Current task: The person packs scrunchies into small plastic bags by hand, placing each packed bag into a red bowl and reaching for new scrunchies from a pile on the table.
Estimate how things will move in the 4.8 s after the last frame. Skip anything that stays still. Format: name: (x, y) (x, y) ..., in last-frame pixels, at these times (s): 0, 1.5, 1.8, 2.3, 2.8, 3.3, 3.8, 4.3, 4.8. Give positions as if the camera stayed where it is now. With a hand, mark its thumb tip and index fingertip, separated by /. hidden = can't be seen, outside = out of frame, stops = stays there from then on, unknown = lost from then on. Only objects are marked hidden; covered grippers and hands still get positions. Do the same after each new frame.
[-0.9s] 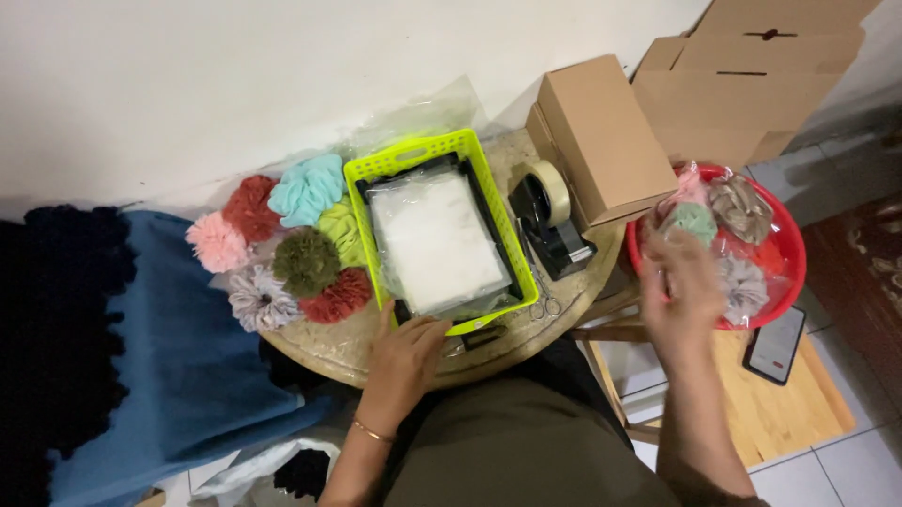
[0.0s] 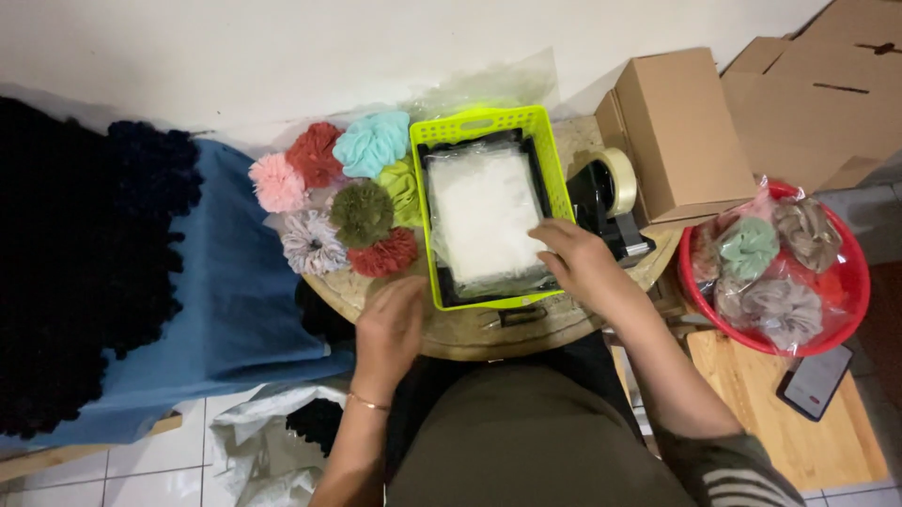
light turquoise scrunchie: (372, 144) (372, 144) (372, 144) (402, 119) (371, 85) (500, 245) (500, 229) (509, 216) (493, 226)
small black thread snips: (517, 317) (509, 335) (531, 333) (574, 317) (580, 317) hidden hidden hidden (524, 230)
left hand: (418, 299)/(428, 283) (310, 300)/(311, 285) (269, 264)/(271, 247) (411, 148)/(391, 92) (358, 104)/(347, 50) (500, 259)/(503, 218) (483, 198)/(508, 174) (506, 231)/(497, 169) (495, 240)/(490, 181)
right hand: (539, 250)/(529, 232) (519, 337)/(503, 323) (528, 337)/(520, 329) (570, 321)/(560, 311) (572, 321)/(564, 307) (522, 237)/(522, 190) (560, 198)/(566, 161) (541, 219)/(513, 209) (509, 223)/(491, 210)

